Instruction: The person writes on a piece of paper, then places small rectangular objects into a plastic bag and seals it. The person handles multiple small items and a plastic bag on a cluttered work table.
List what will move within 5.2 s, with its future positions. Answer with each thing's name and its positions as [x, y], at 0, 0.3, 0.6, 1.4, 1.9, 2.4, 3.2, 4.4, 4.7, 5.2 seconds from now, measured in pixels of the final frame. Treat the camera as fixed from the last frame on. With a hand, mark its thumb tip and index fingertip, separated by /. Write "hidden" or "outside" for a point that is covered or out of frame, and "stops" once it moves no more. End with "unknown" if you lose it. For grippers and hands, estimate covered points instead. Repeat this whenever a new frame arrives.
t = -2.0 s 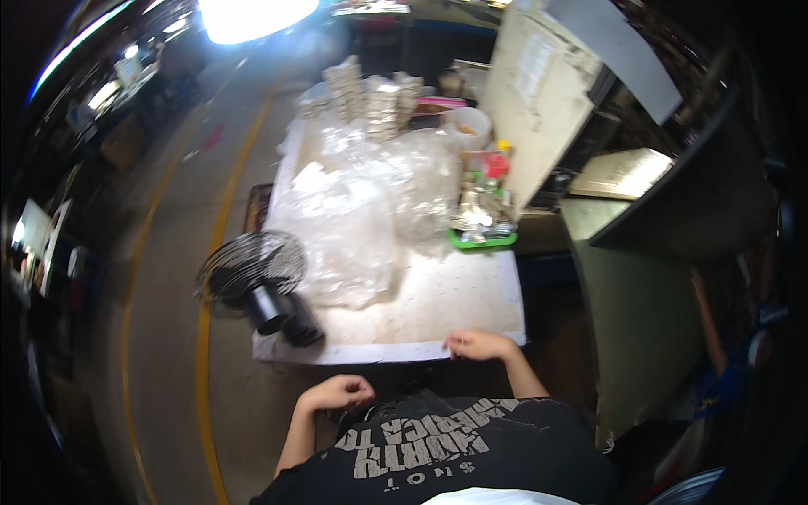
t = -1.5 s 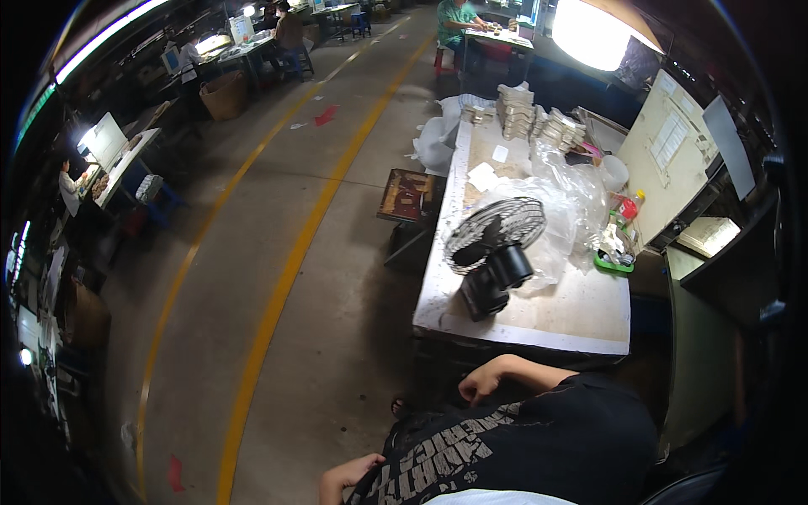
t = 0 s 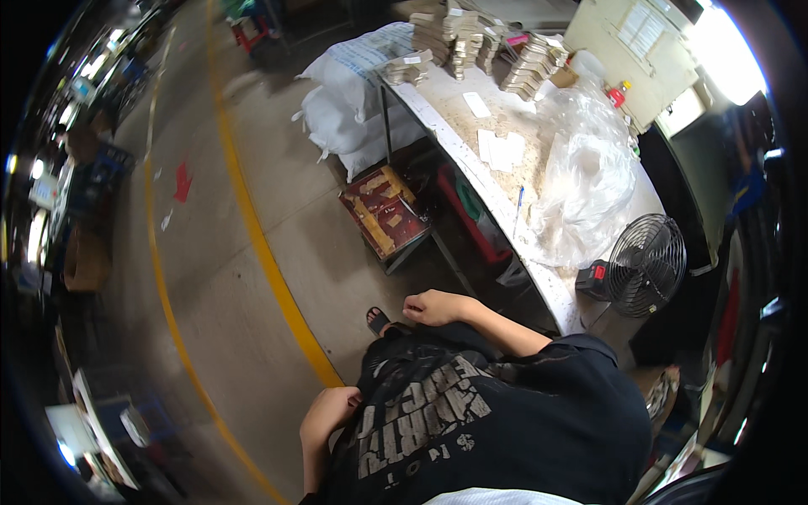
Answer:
small stack of beige cut pieces: [407, 68] [407, 68] [407, 68] [407, 68] [407, 68] [406, 63] [401, 85] [437, 100] [430, 91] [429, 105]
white paper label with writing: [476, 105] [476, 105] [476, 105] [476, 105] [476, 105] [476, 105] [472, 107] [459, 91] [446, 96] [436, 113]
left hand: [355, 405]/[360, 399] [313, 312]/[305, 305] [374, 249]/[376, 245] [453, 152]/[457, 151] [422, 123]/[420, 111] [420, 83]/[402, 56] [406, 79]/[400, 88] [436, 95]/[455, 112] [439, 92]/[437, 95] [431, 109]/[426, 104]
right hand: [404, 313]/[409, 314] [444, 268]/[444, 269] [489, 214]/[487, 216] [490, 193]/[494, 189] [489, 193]/[493, 189] [499, 172]/[502, 179] [469, 126]/[486, 117] [448, 105]/[471, 102] [464, 99]/[477, 92] [591, 61]/[595, 59]

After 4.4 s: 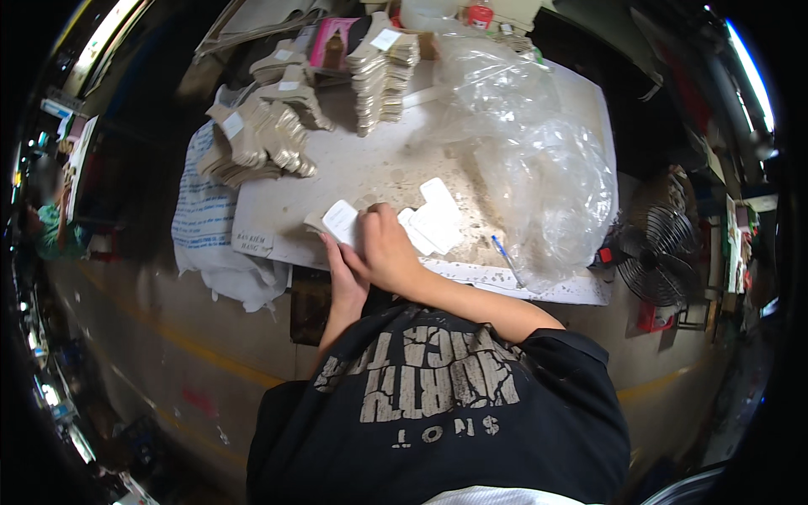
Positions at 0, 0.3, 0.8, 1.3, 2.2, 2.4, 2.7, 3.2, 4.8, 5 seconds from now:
small stack of beige cut pieces: [323, 229] [305, 220] [313, 218] [326, 222] [326, 221] [325, 219] [325, 219] [311, 232] [396, 266] [404, 267]
white paper label with writing: [343, 223] [329, 222] [333, 234] [340, 238] [339, 235] [339, 233] [339, 235] hidden [394, 302] [400, 306]
yellow rubber band: hidden hidden hidden hidden hidden [438, 12] outside [439, 132] [382, 198] [398, 197]
left hand: [320, 234]/[349, 216] [317, 219]/[312, 211] [322, 228]/[308, 216] [335, 236]/[314, 221] [335, 235]/[313, 218] [333, 233]/[314, 216] [335, 232]/[315, 215] [286, 232]/[317, 207] [401, 284]/[385, 244] [404, 291]/[387, 239]
right hand: [347, 247]/[365, 218] [361, 237]/[362, 207] [440, 8]/[441, 0] [430, 29]/[427, 23] [427, 20]/[428, 17] [431, 10]/[435, 8] outside [447, 111]/[437, 120] [404, 184]/[376, 196] [408, 148]/[379, 174]

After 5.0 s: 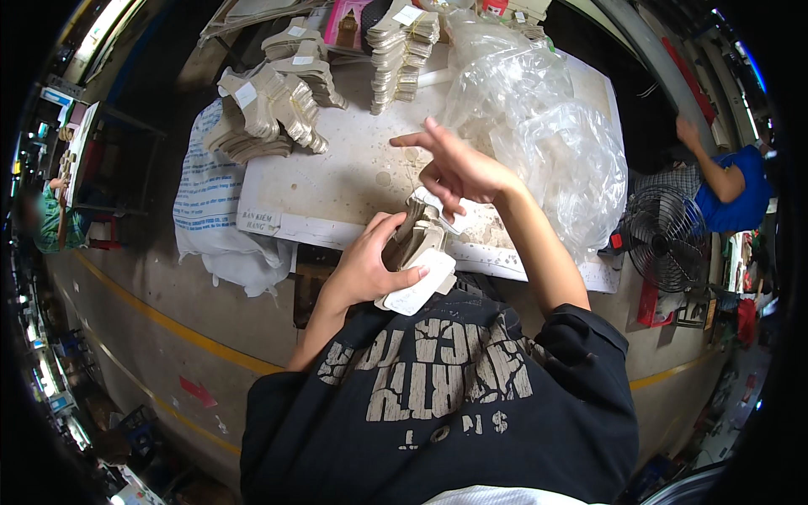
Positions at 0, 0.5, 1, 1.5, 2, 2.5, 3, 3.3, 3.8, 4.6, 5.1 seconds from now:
small stack of beige cut pieces: [419, 245] [379, 228] [398, 246] [413, 267] [397, 235] [363, 211] [353, 215] [352, 212] [184, 395] [269, 398] [319, 394]
white paper label with writing: [418, 283] [363, 223] [385, 243] [407, 263] [400, 250] [370, 216] [340, 208] [315, 209] hidden hidden [303, 407]
yellow rubber band: [417, 170] [386, 236] [447, 238] hidden hidden hidden hidden [354, 206] [181, 396] hidden hidden
translucent plastic bag: [564, 170] [564, 170] [564, 170] [564, 170] [564, 170] [564, 170] [577, 191] [580, 169] [192, 245] [205, 378] [226, 358]
left hand: [420, 269]/[402, 216] [355, 207]/[388, 202] [354, 230]/[423, 214] [419, 231]/[433, 240] [393, 231]/[406, 233] [364, 227]/[363, 207] [332, 218]/[343, 207] [301, 239]/[349, 188] [172, 404]/[155, 350] [293, 354]/[300, 337] [286, 414]/[302, 363]
right hand: [430, 120]/[396, 149] [422, 271]/[400, 243] [509, 161]/[460, 154] [463, 237]/[401, 203] [413, 222]/[417, 224] [521, 187]/[529, 186] [610, 216]/[614, 186] [661, 252]/[679, 200] [297, 300]/[253, 304] [306, 406]/[257, 400] [240, 326]/[238, 338]

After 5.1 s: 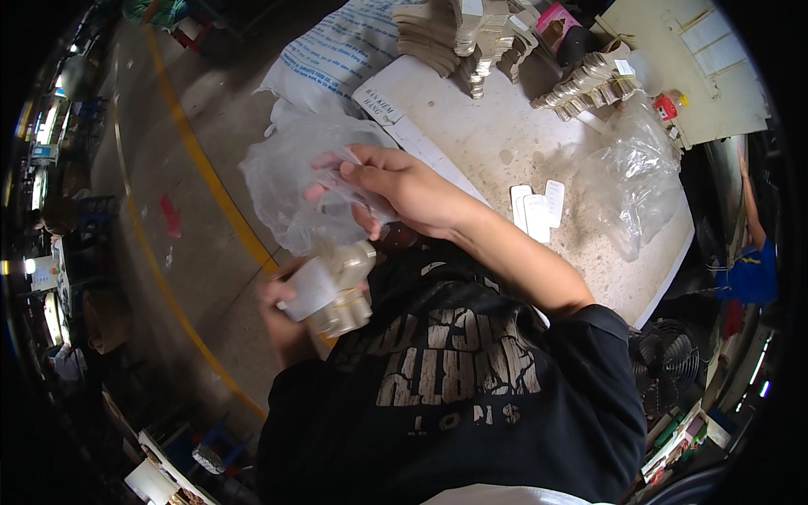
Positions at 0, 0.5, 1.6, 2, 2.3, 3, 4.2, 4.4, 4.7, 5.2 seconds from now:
small stack of beige cut pieces: [332, 288] [344, 221] [360, 221] [348, 218] [375, 192] hidden hidden hidden hidden hidden
translucent plastic bag: [309, 183] [351, 208] [373, 217] [349, 209] [360, 200] [368, 171] stops
clear crinkled plastic bag: [625, 177] [625, 177] [625, 177] [625, 177] [625, 177] [621, 193] [575, 197] [572, 185] [572, 190] [602, 164]
left hand: [289, 284]/[334, 249] [310, 211]/[324, 190] [366, 222]/[374, 220] [362, 238]/[365, 238] [372, 213]/[375, 218] [519, 206]/[547, 180] [520, 117]/[527, 86] [483, 82]/[487, 61] [457, 59]/[457, 45] [578, 196]/[585, 125]
right hand: [345, 167]/[324, 177] [364, 292]/[316, 272] [416, 200]/[397, 179] [493, 182]/[492, 156] [586, 236]/[585, 239] [592, 210]/[607, 203] [670, 238]/[659, 219] [678, 246]/[674, 234] [687, 257]/[690, 231] [642, 185]/[666, 131]

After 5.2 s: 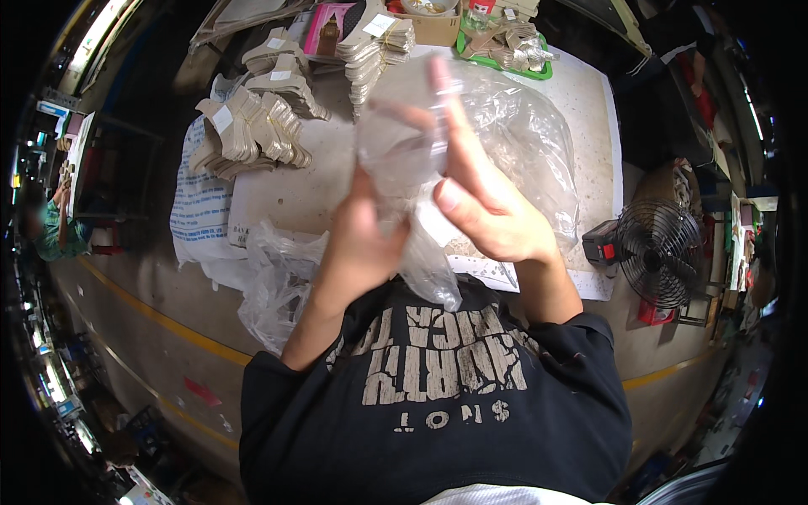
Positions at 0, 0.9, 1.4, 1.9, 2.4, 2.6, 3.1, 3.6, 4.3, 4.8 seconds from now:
clear crinkled plastic bag: [407, 170] [355, 207] [365, 198] [364, 201] [368, 201] [341, 189] stops
perforated Y-shaped cut pieces: hidden hidden hidden hidden hidden hidden [493, 43] [475, 38] [389, 154] [385, 168]
left hand: [416, 215]/[372, 138] [230, 205]/[216, 179] [356, 247]/[355, 219] [374, 222]/[364, 181] [374, 218]/[362, 180] [373, 218]/[362, 181] [376, 218]/[364, 182] [368, 210]/[362, 181] [380, 160]/[379, 139] [321, 157]/[382, 132]
right hand: [432, 186]/[444, 63] [465, 129]/[460, 128] [396, 238]/[385, 204] [401, 245]/[393, 202] [434, 206]/[426, 188] [440, 131]/[430, 119] [484, 57]/[485, 50] [519, 33]/[508, 37] [435, 173]/[427, 164] [404, 236]/[391, 201]

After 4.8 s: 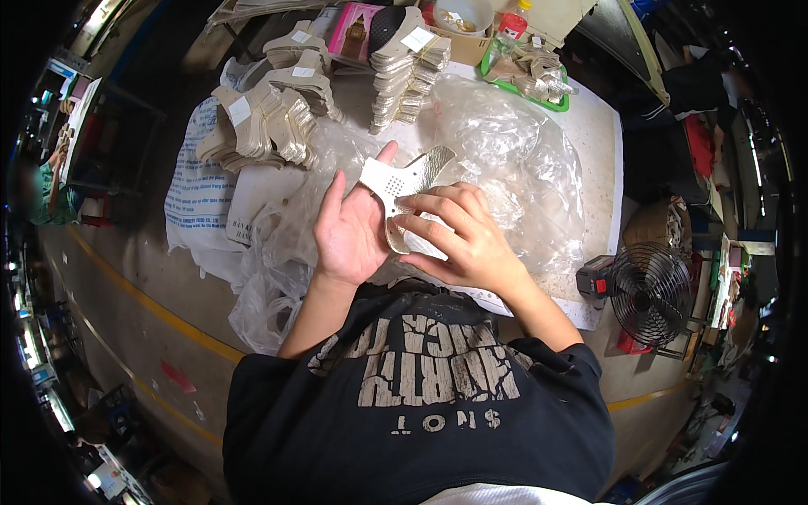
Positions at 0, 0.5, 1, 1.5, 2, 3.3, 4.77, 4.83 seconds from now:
perforated Y-shaped cut pieces: [399, 187] [409, 218] [451, 209] [422, 208] [510, 62] hidden hidden hidden
plastic bottle with red label and yellow cap: [511, 25] [511, 25] [511, 25] [511, 25] [511, 25] [533, 47] [373, 202] [373, 203]
left hand: [337, 167]/[399, 148] [391, 205]/[418, 206] [391, 218]/[391, 214] [398, 207]/[408, 203] [381, 212]/[386, 214] [384, 203]/[387, 204] [368, 214]/[392, 163] [366, 213]/[393, 163]
right hand: [410, 255]/[402, 222] [418, 230]/[417, 221] [464, 158]/[464, 162] [418, 167]/[414, 178] [506, 63]/[505, 67] [550, 32]/[571, 31] [445, 194]/[438, 178] [444, 195]/[437, 179]

